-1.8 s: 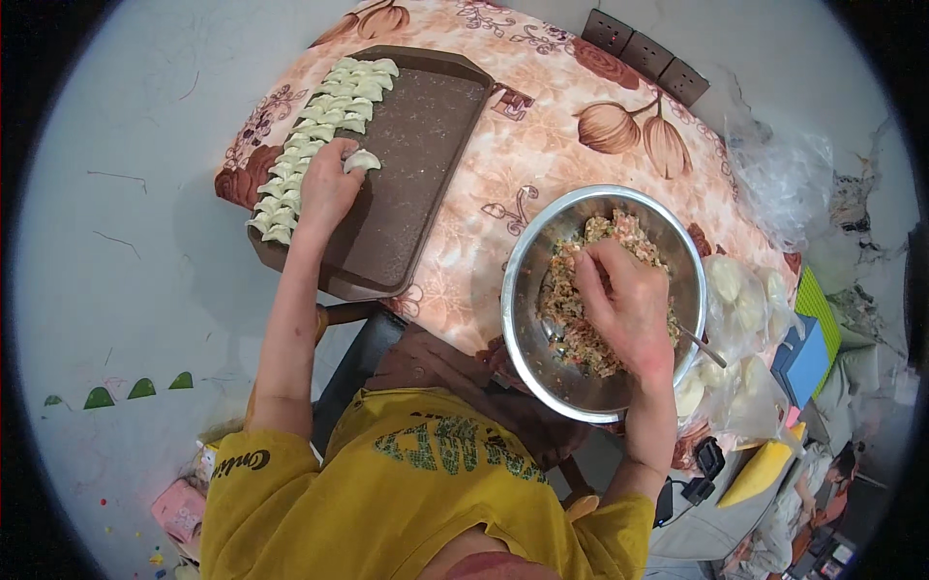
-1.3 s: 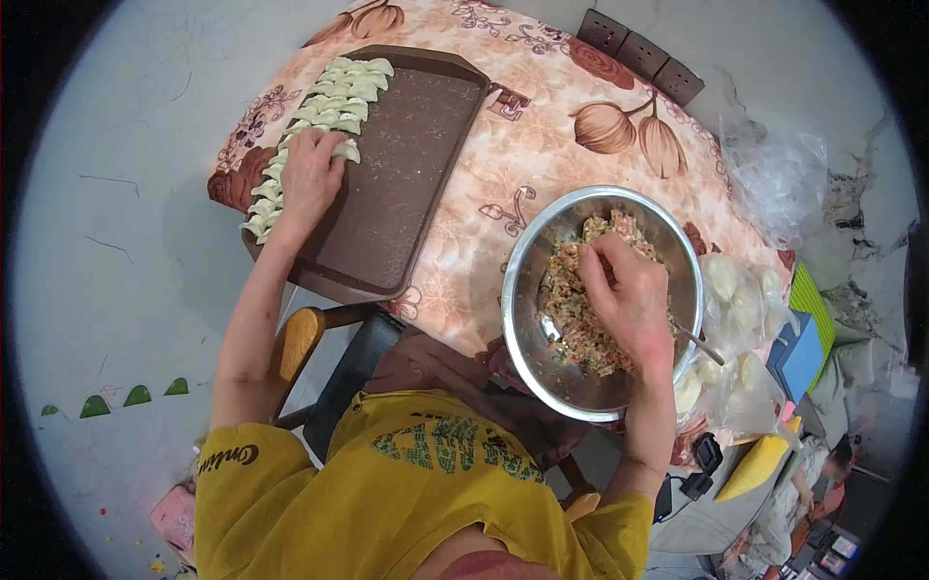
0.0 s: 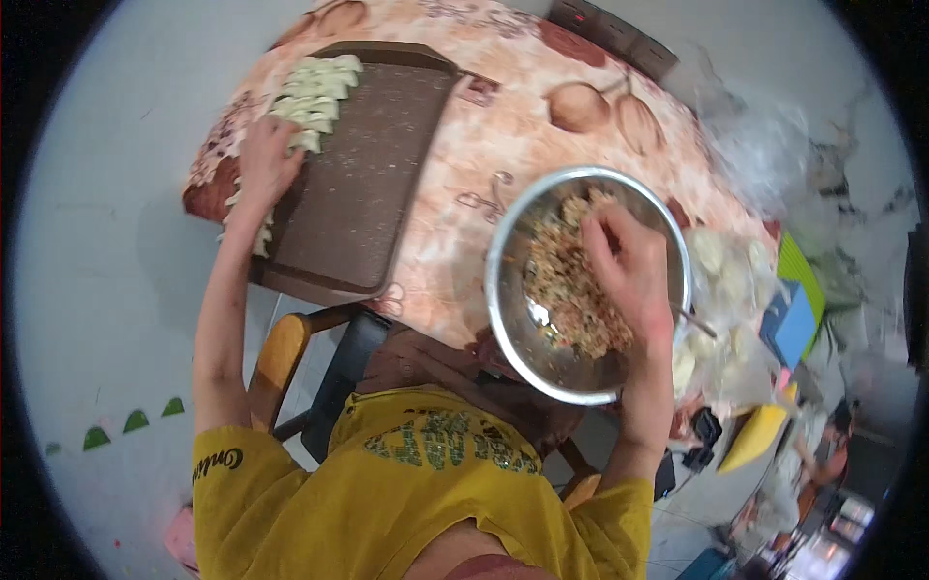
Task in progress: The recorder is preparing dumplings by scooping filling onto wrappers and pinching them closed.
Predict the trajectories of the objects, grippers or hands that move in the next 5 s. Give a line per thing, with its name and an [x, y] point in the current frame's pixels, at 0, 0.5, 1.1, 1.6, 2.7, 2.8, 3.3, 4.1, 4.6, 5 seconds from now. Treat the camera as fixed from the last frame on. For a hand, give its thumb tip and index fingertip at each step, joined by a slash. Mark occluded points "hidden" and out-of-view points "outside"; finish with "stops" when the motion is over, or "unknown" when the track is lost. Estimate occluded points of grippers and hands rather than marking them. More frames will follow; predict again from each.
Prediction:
folded dumpling: [305, 141] [335, 116] [321, 143] stops
round dumpling wrapper: [681, 371] [681, 371] [681, 371] [682, 366] [600, 347] [595, 342] [591, 343] [550, 226] stops
metal spoon: [692, 320] [692, 320] [692, 320] [692, 320] [692, 320] [692, 320] [692, 320] [692, 320] [680, 305] [677, 349]
left hand: [297, 149]/[297, 129] [356, 117]/[357, 99] [588, 271]/[606, 253] [606, 314]/[614, 299] [588, 325]/[589, 319] [587, 322]/[587, 317] [586, 343]/[587, 330] [536, 203]/[546, 193] [539, 207]/[545, 186] [541, 212]/[548, 187]
right hand: [590, 223]/[595, 226] [756, 296]/[743, 292] [676, 384]/[684, 379] [665, 371]/[682, 367] [605, 344]/[604, 333] [598, 335]/[599, 326] [603, 335]/[608, 335] [668, 337]/[662, 333] [670, 303]/[668, 288] [675, 364]/[681, 353]

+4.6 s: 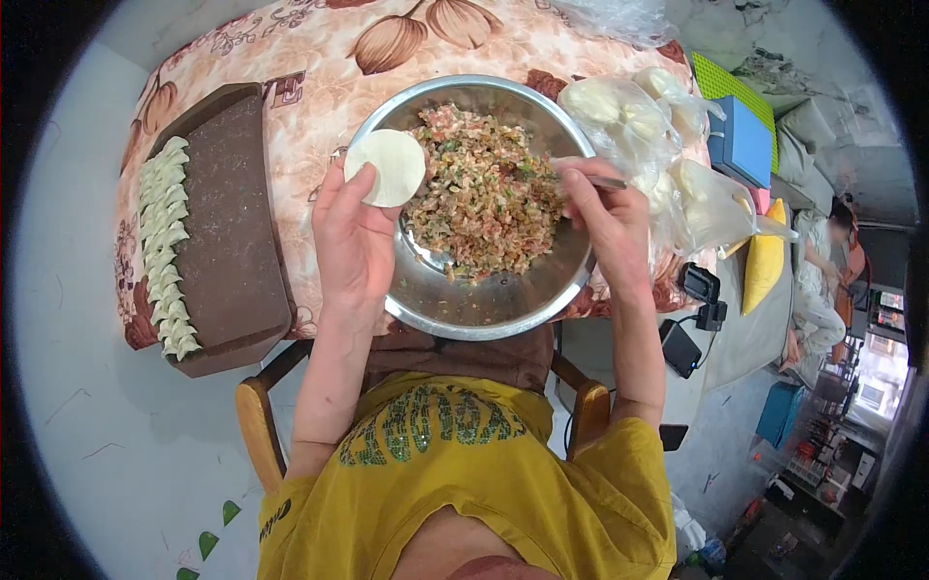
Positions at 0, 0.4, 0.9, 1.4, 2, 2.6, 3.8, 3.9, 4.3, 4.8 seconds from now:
metal spoon: [572, 178] [572, 236] [509, 285] [549, 274] [517, 286] [514, 295] [520, 316] [530, 308] [496, 309] [481, 299]
right hand: [572, 180]/[561, 165] [597, 249]/[595, 233] [529, 302]/[520, 290] [560, 296]/[558, 284] [526, 312]/[519, 297] [526, 322]/[517, 301] [532, 332]/[531, 324] [533, 320]/[531, 310] [508, 324]/[502, 316] [496, 311]/[491, 303]

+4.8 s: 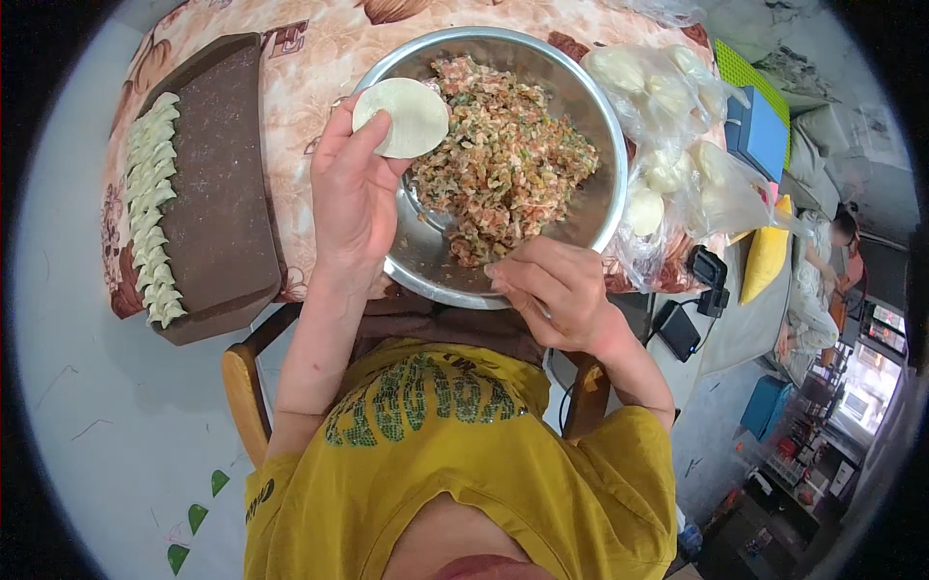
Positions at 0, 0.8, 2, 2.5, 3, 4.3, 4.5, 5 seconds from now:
round dumpling wrapper: [401, 117] [403, 118] [445, 150] [447, 148] [458, 156] [452, 156] stops
metal spoon: [489, 264] [503, 240] [536, 191] [514, 189] [501, 205] [525, 191] [532, 186] [530, 194]
left hand: [378, 113]/[383, 82] [379, 115]/[384, 82] [435, 141]/[442, 111] [429, 161]/[447, 114] [438, 163]/[456, 120] [429, 140]/[449, 122] [432, 140]/[450, 124] [425, 140]/[440, 121]
right hand: [504, 277]/[500, 268] [532, 220]/[512, 236] [543, 225]/[546, 208] [550, 214]/[547, 202] [529, 252]/[511, 226] [543, 215]/[548, 202] [554, 214]/[559, 200] [558, 229]/[560, 218]

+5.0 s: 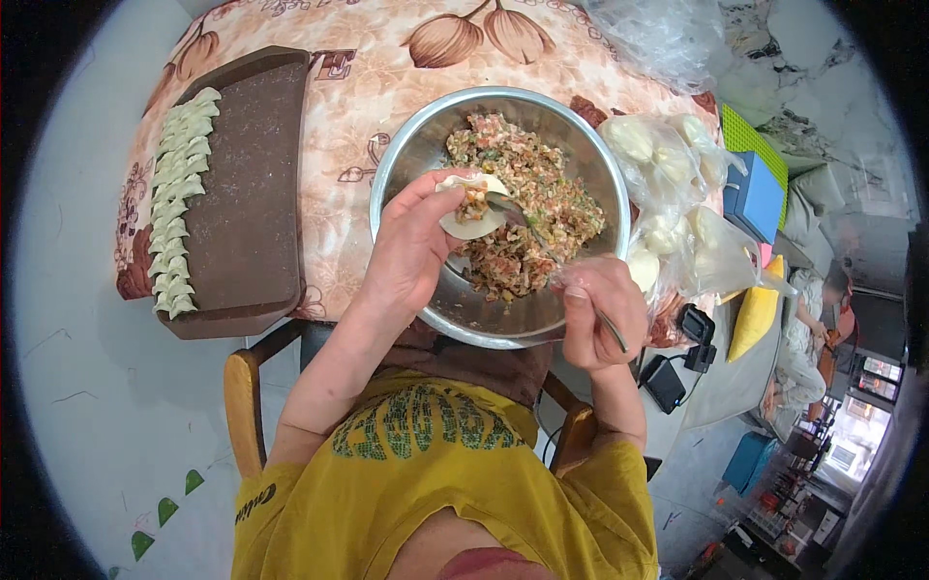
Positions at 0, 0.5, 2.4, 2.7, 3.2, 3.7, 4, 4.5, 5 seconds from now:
round dumpling wrapper: [473, 204] [474, 206] [435, 181] [443, 185] [455, 186] [449, 191] [452, 192] [454, 194] [444, 191]
metal spoon: [547, 251] [533, 257] [620, 180] stops
left hand: [457, 189]/[470, 173] [461, 192]/[475, 175] [433, 164]/[441, 142] [446, 173]/[454, 156] [446, 175]/[458, 156] [449, 175]/[457, 156] [449, 180]/[459, 159] [450, 177]/[458, 158] [446, 176]/[446, 160]
right hand: [567, 282]/[570, 273] [546, 274]/[550, 261] [458, 162]/[459, 152] [466, 170]/[471, 151] [478, 168]/[491, 160] [475, 181]/[480, 179] [475, 184]/[481, 175] [474, 176]/[483, 160] [473, 184]/[476, 174]

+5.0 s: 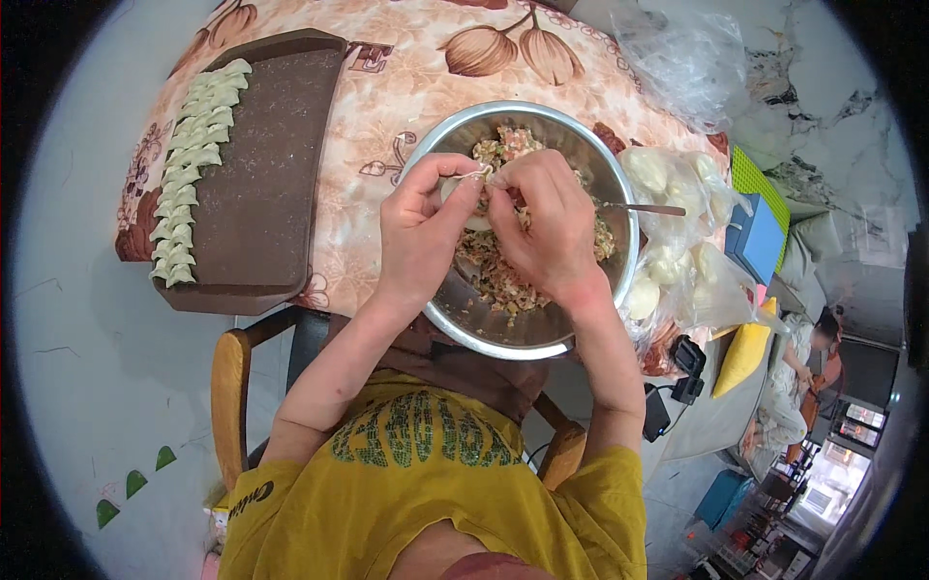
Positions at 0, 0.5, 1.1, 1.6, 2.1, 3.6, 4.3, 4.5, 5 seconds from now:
round dumpling wrapper: [470, 196] [478, 200] [472, 202] [472, 204] [478, 207] [493, 214] [476, 179] stops
left hand: [473, 181]/[476, 166] [474, 181]/[476, 169] [471, 186]/[475, 172] [463, 187]/[464, 169] [471, 196]/[472, 184] [476, 224]/[499, 175] [473, 199]/[483, 152] [478, 204]/[486, 157] [475, 199]/[482, 160]
right hand: [498, 193]/[504, 183] [498, 181]/[510, 172] [494, 191]/[505, 176] [500, 193]/[506, 185] [501, 194]/[504, 183] [508, 205]/[507, 181] [496, 199]/[490, 180] [498, 192]/[496, 167] [491, 192]/[500, 154]

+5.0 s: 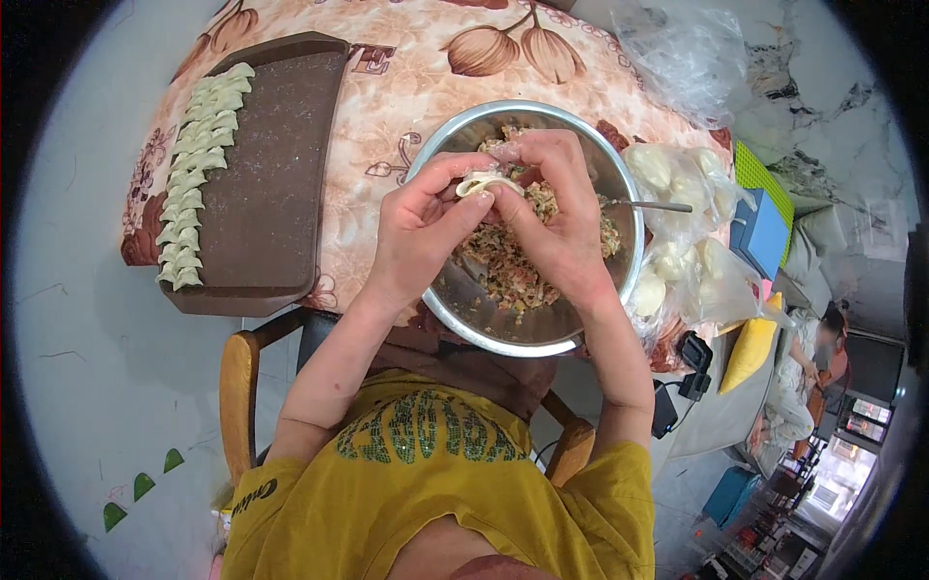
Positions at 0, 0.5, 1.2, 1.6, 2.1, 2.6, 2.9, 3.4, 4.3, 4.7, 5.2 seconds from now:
round dumpling wrapper: [486, 184] [468, 176] [469, 181] [466, 182] [465, 178] [464, 181] [475, 185] [468, 181] [473, 182] stops
left hand: [483, 198]/[489, 160] [460, 179]/[475, 145] [462, 184]/[476, 148] [465, 189]/[479, 153] [459, 183]/[469, 145] [464, 192]/[475, 152] [475, 199]/[488, 156] [474, 196]/[471, 137] [479, 204]/[481, 148] stops
right hand: [498, 191]/[506, 153] [504, 197]/[517, 167] [502, 201]/[515, 189] [502, 205]/[514, 202] [499, 199]/[502, 177] [496, 197]/[506, 184] [508, 195]/[512, 187] [500, 192]/[501, 176] stops

